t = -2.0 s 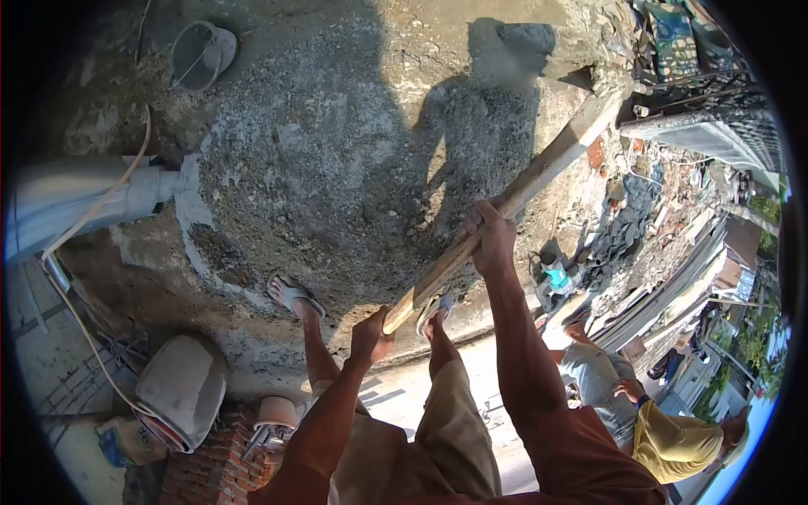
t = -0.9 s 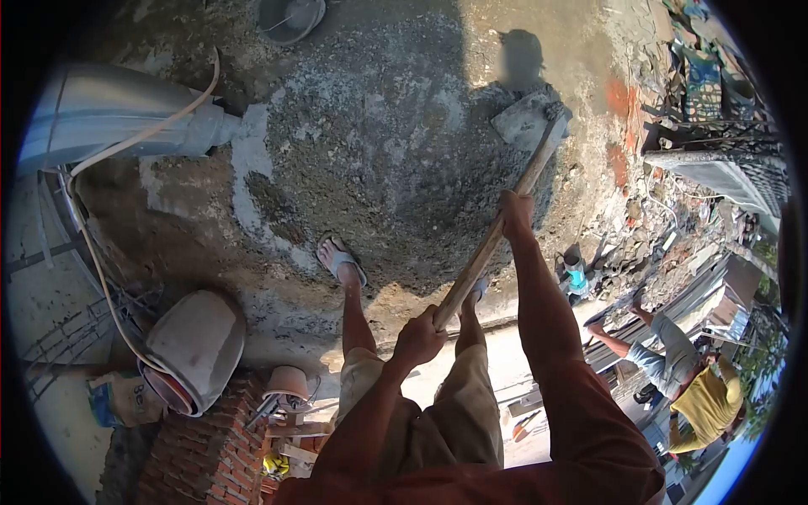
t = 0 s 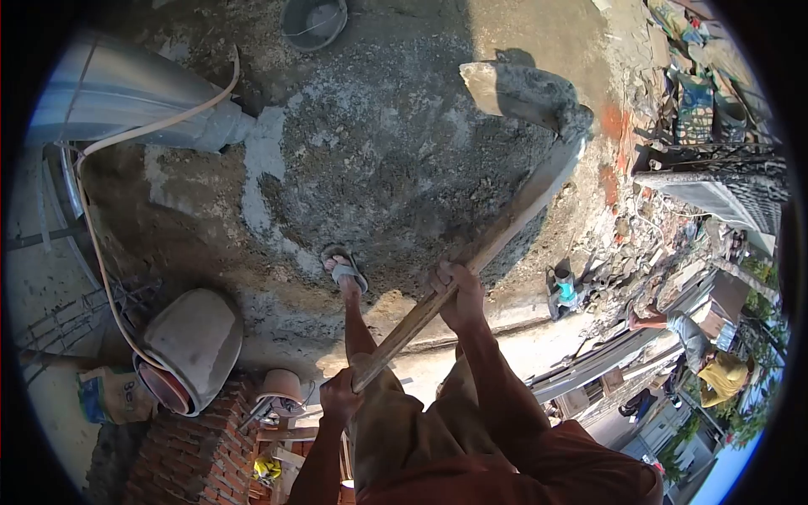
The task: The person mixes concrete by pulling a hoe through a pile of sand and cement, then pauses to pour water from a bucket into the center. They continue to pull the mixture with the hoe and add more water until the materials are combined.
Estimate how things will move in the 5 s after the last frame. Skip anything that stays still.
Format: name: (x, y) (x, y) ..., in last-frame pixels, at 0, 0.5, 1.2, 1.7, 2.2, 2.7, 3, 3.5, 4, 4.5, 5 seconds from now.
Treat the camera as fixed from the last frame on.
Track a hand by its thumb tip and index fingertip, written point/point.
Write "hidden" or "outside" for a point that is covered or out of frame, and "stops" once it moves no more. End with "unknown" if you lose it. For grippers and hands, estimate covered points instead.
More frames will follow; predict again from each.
wooden-handled hoe: (508, 227) (428, 227) (610, 221) (432, 218) (467, 249) (468, 232) stops
left hand: (363, 385)/(355, 372) (360, 355)/(351, 348) (380, 295)/(375, 285) (410, 318)/(401, 319) (493, 365)/(487, 361) (253, 376)/(255, 375) (210, 385)/(219, 384) (308, 425)/(313, 424) (267, 399)/(272, 399) (188, 403)/(189, 411) (179, 386)/(187, 400)
right hand: (447, 263)/(452, 266) (406, 240)/(409, 242) (482, 239)/(485, 241) (396, 281)/(406, 281) (482, 263)/(476, 270) (539, 267)/(528, 255) (485, 326)/(481, 318) (506, 314)/(501, 311) (465, 351)/(463, 346) (308, 375)/(308, 367) (228, 389)/(234, 380)

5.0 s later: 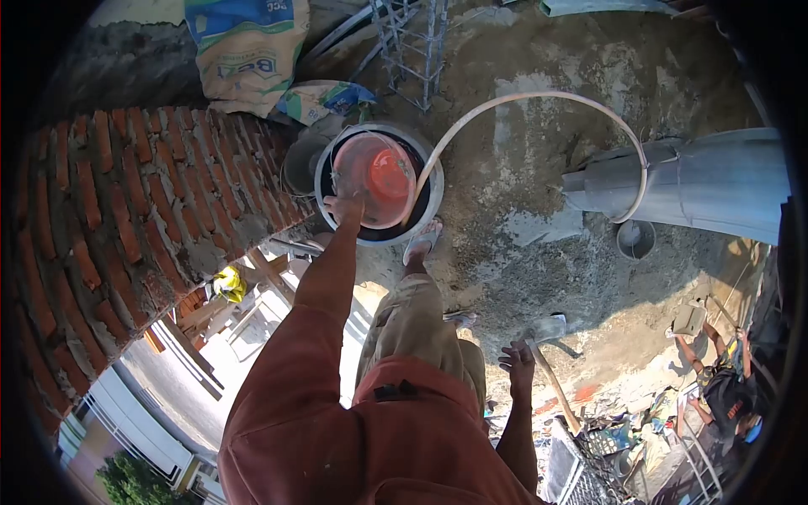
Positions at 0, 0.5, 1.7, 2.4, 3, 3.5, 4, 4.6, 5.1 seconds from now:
red plastic bucket: (374, 181) (373, 186) (389, 184) (394, 175) (383, 181) (386, 203) (496, 322) (555, 393) (558, 391)
left hand: (356, 189)/(328, 196) (340, 191)/(332, 177) (375, 155)/(370, 143) (375, 169)/(363, 178) (368, 178)/(358, 199) (350, 184)/(354, 196) (438, 260)/(420, 291) (563, 391)/(549, 398) (561, 387)/(555, 377)
right hand: (515, 344)/(514, 340) (532, 331)/(529, 328) (510, 335)/(507, 331) (510, 317)/(507, 313) (514, 331)/(512, 326) (518, 350)/(516, 344) (516, 346)/(513, 341) (528, 376)/(518, 369) (536, 390)/(532, 384)

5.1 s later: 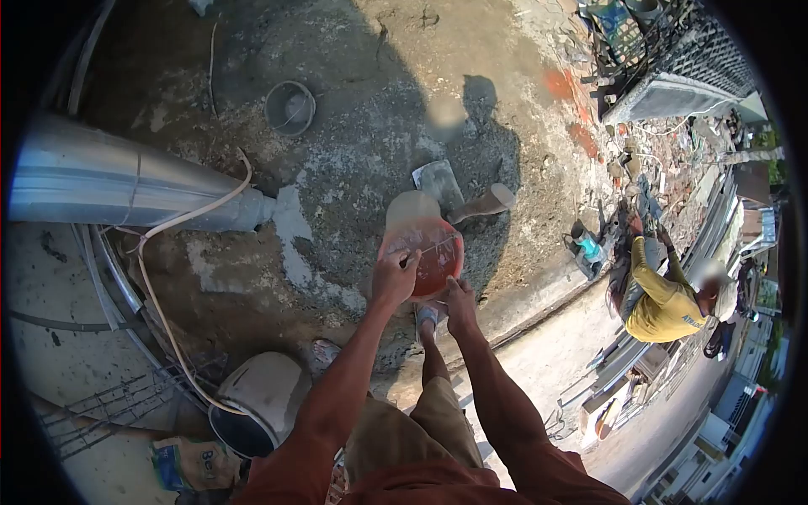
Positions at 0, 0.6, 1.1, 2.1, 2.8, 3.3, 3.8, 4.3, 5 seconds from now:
red plastic bucket: (423, 256) (444, 262) (427, 281) (229, 443) (255, 416) (250, 437) (224, 445) (200, 460) (311, 342)
left hand: (419, 250)/(409, 257) (396, 229)/(394, 245) (330, 287)/(338, 301) (254, 487)/(257, 485) (263, 449)/(264, 445) (232, 460)/(236, 463) (216, 463)/(219, 464) (182, 476)/(186, 468) (281, 368)/(284, 388)
right hand: (450, 274)/(445, 276) (435, 254)/(434, 260) (386, 296)/(400, 297) (230, 463)/(227, 457) (255, 431)/(254, 427) (239, 419)/(232, 409) (236, 408)/(231, 402) (294, 386)/(299, 376) (359, 344)/(363, 343)

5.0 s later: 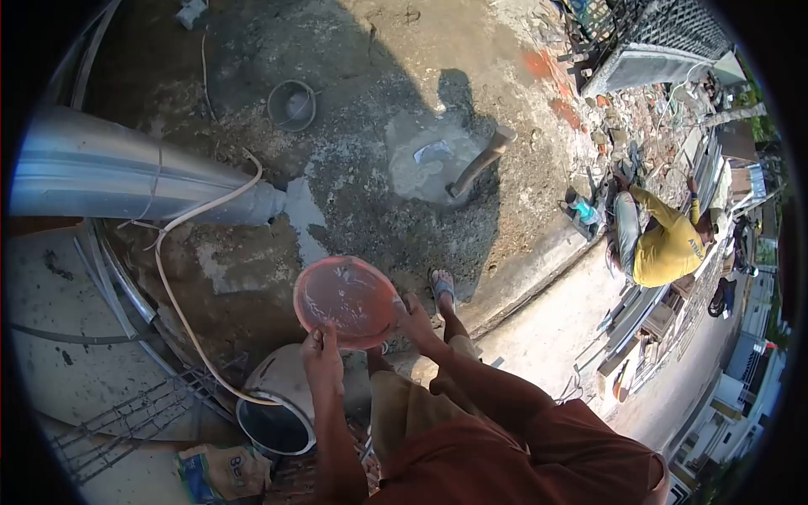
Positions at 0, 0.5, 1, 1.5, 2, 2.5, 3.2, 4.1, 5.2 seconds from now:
wooden-handled hoe: (475, 168) (475, 168) (475, 168) (475, 168) (475, 168) (475, 168) (475, 168) (442, 216) (551, 160)
red plastic bucket: (347, 303) (436, 220) (441, 224) (428, 229) (318, 287) (276, 305) (285, 299) stops
left hand: (328, 319)/(332, 340) (442, 211)/(436, 219) (456, 216)/(451, 221) (427, 228)/(424, 236) (309, 282)/(317, 286) (259, 315)/(262, 315) (285, 333)/(289, 333) (434, 263)/(426, 234) (550, 216)/(546, 212)
right hand: (393, 300)/(395, 301) (466, 223)/(460, 230) (472, 223)/(463, 230) (471, 262)/(468, 262) (471, 317)/(472, 319) (461, 293)/(460, 295) (492, 227)/(491, 226) (424, 226)/(425, 232) (550, 157)/(558, 154)

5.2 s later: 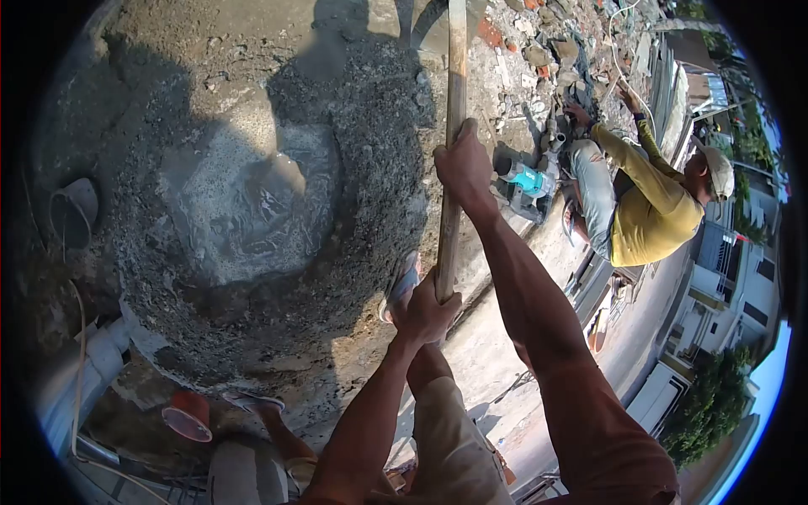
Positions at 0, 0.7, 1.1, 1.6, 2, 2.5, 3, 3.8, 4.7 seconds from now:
wooden-handled hoe: (454, 126) (368, 204) (386, 214) (337, 220) (325, 201) (327, 177) (356, 207) (471, 150) (350, 185)
left hand: (456, 293)/(449, 279) (339, 374)/(343, 368) (362, 397)/(356, 389) (315, 404)/(308, 389) (303, 400)/(296, 394) (304, 398)/(298, 389) (303, 404)/(300, 393) (424, 300)/(421, 294) (278, 389)/(264, 365)
right hand: (444, 147)/(462, 133) (316, 200)/(338, 180) (369, 216)/(370, 215) (383, 107)/(389, 104) (408, 110)/(412, 108) (448, 80)/(456, 85) (302, 129)/(309, 135) (430, 88)/(433, 97) (258, 142)/(263, 143)

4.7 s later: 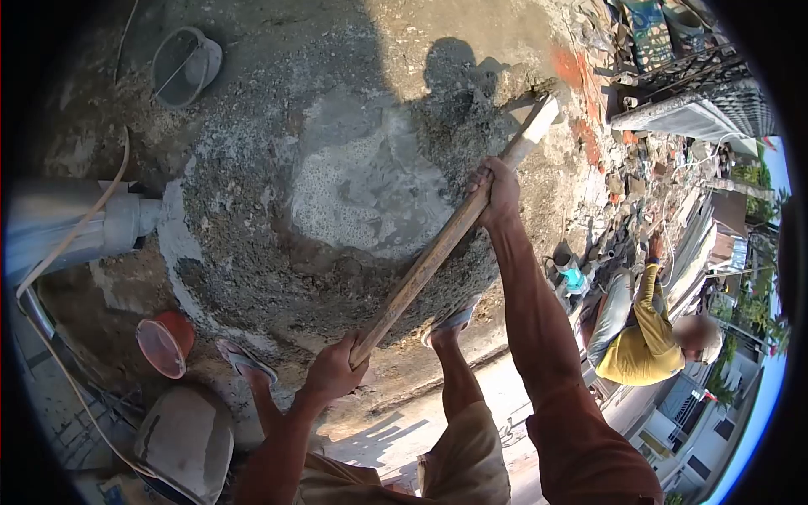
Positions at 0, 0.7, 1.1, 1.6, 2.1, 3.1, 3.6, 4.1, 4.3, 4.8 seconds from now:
wooden-handled hoe: (465, 217) (406, 177) (378, 141) (371, 169) (351, 195) (442, 165) (479, 212) (501, 198) (468, 247) (558, 254)
left hand: (371, 356)/(363, 329) (352, 329)/(342, 311) (351, 241)/(342, 223) (340, 325)/(327, 304) (360, 366)/(342, 349) (388, 277)/(384, 254) (419, 360)/(413, 337) (466, 286)/(456, 267) (392, 355)/(385, 325) (483, 354)/(480, 332)
right hand: (489, 151)/(490, 154) (384, 181)/(396, 180) (382, 104)/(385, 111) (345, 174)/(358, 173) (330, 225)/(345, 212) (438, 141)/(446, 142) (452, 234)/(465, 229) (504, 152)/(506, 157) (472, 207)/(478, 211) (550, 234)/(552, 242)

